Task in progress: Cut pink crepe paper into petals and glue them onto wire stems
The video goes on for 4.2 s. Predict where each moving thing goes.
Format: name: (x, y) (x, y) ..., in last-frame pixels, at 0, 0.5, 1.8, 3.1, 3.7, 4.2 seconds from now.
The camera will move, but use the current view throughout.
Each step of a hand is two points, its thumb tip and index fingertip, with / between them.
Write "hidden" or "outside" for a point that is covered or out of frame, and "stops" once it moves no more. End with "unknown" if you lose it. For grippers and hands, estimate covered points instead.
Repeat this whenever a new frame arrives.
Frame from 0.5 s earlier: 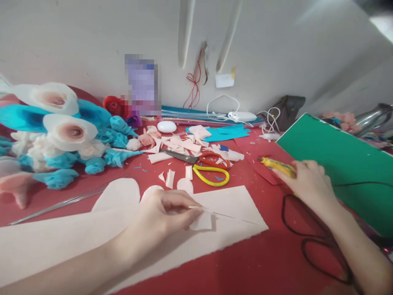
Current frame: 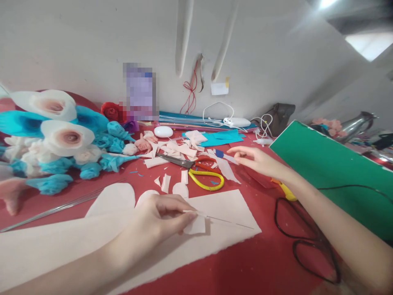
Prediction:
wire stem with pink crepe paper piece: (199, 220) (198, 220) (200, 219) (202, 223) (206, 244) (206, 246)
left hand: (195, 212)/(198, 225) (193, 212)/(196, 227) (195, 215)/(202, 223) (196, 219)/(203, 225) (201, 235)/(204, 244) (202, 238)/(203, 250)
right hand: (232, 157)/(226, 154) (228, 167)/(222, 166) (205, 220)/(204, 219) (210, 203)/(213, 208) (205, 240)/(209, 251) (207, 246)/(208, 255)

